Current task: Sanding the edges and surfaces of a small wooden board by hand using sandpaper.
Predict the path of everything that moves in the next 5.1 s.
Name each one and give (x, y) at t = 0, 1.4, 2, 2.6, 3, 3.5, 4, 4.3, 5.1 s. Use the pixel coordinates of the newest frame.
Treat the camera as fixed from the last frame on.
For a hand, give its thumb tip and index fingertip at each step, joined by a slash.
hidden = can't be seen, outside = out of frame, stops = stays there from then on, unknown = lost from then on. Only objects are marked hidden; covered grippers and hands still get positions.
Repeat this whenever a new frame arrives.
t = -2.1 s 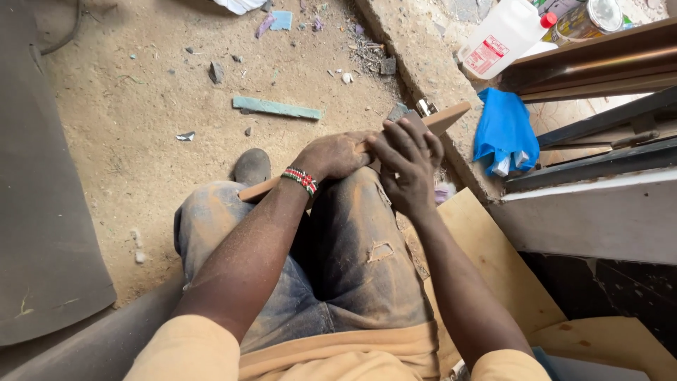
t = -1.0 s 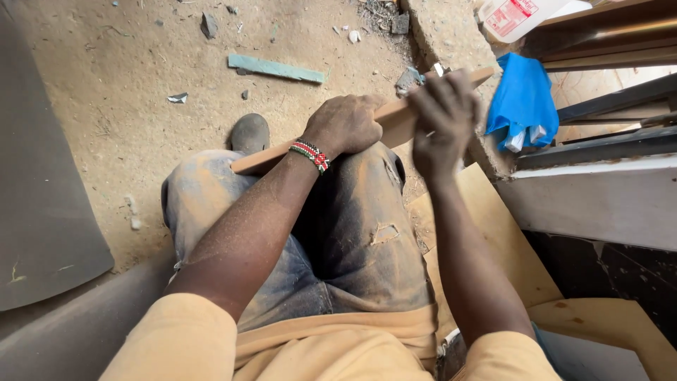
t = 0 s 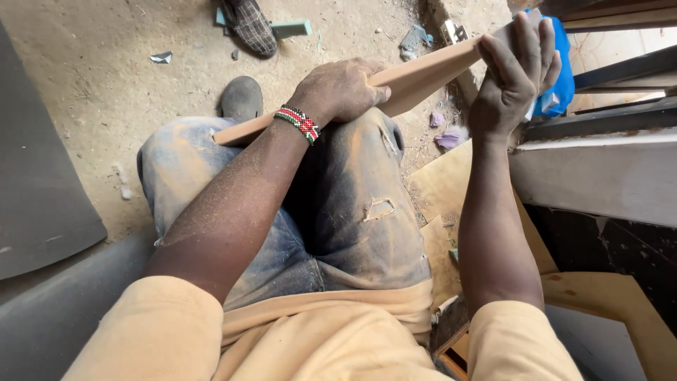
piece of sandpaper: (510, 40) (437, 48) (504, 26) (405, 74) (455, 54) (406, 74) (413, 70) (493, 31) (432, 55)
left hand: (383, 91)/(379, 71) (378, 95)/(360, 93) (386, 92)/(364, 86) (371, 100)/(364, 96) (379, 97)/(362, 97) (369, 96)/(362, 100) (373, 91)/(359, 98) (380, 90)/(359, 91) (382, 93)/(351, 91)
right hand: (487, 45)/(475, 41) (420, 58)/(395, 66) (513, 40)/(474, 24) (393, 70)/(382, 73) (457, 54)/(426, 55) (398, 66)/(391, 68) (397, 75)/(381, 76) (499, 15)/(472, 25) (430, 62)/(408, 61)

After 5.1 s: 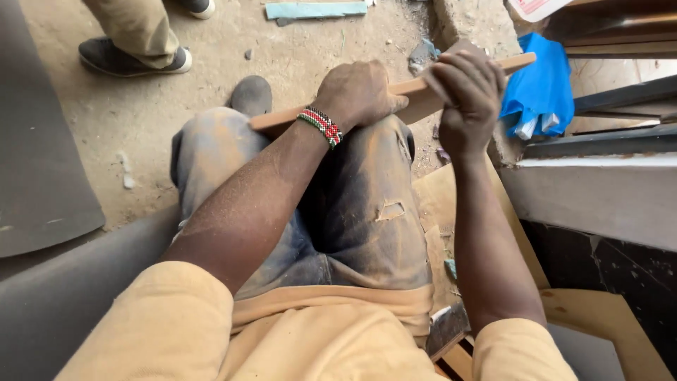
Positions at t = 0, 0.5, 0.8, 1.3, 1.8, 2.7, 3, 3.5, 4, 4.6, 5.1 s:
small wooden board: (407, 99) (431, 93) (433, 94) (478, 83) (467, 86) (428, 86) (438, 87) (462, 92) (434, 91) (472, 74) (440, 81)
piece of sandpaper: (453, 66) (507, 75) (467, 76) (414, 95) (433, 77) (470, 36) (496, 36) (403, 65) (468, 69) (415, 85) (461, 76)
left hand: (400, 99)/(369, 95) (383, 90)/(382, 79) (410, 94)/(418, 73) (394, 89)/(397, 93) (406, 97)/(418, 89) (409, 92)/(410, 87) (406, 94)/(415, 83) (404, 93)/(411, 88) (418, 98)/(419, 85) (410, 88)/(421, 74) (412, 92)/(415, 78)
right hand: (449, 73)/(429, 69) (506, 89)/(501, 60) (448, 88)/(441, 65) (404, 92)/(391, 72) (412, 69)/(408, 62) (441, 49)/(427, 60) (474, 44)/(457, 58) (367, 100)/(359, 99) (452, 76)/(442, 61) (412, 92)/(410, 61) (461, 73)/(455, 60)

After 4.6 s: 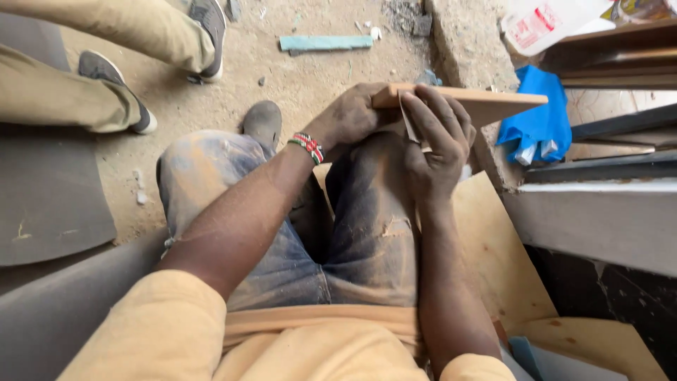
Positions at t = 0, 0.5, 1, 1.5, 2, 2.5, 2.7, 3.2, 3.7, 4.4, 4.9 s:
small wooden board: (465, 108) (435, 115) (475, 111) (473, 113) (443, 117) (435, 119) (463, 112) (435, 117) (427, 116) (429, 115) (432, 122)
piece of sandpaper: (410, 119) (454, 111) (434, 117) (424, 119) (470, 119) (459, 113) (424, 117) (464, 106) (447, 106) (448, 102) (460, 108)
left hand: (407, 120)/(417, 108) (409, 124)/(413, 112) (408, 123)/(412, 113) (409, 128)/(409, 120) (408, 125)/(408, 114) (408, 125)/(407, 115) (405, 122)/(403, 118) (405, 122)/(407, 112) (405, 124)/(411, 113) (398, 122)/(399, 115) (401, 130)/(405, 115)
right hand: (408, 124)/(404, 98) (453, 108)/(447, 96) (432, 105)/(420, 102) (410, 114)/(410, 108) (459, 117)/(456, 107) (451, 128)/(447, 118) (431, 115)/(420, 126) (451, 117)/(451, 103) (441, 114)/(434, 102) (446, 117)/(443, 90) (458, 108)/(457, 99)

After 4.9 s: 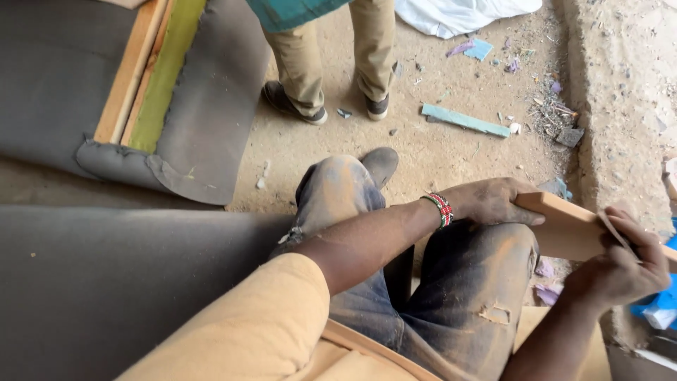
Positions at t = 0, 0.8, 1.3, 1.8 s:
piece of sandpaper: (618, 231) (614, 228) (598, 229) (588, 223)
right hand: (614, 230)/(619, 222) (601, 244)/(612, 221) (595, 235)/(601, 216) (582, 228)/(587, 210)

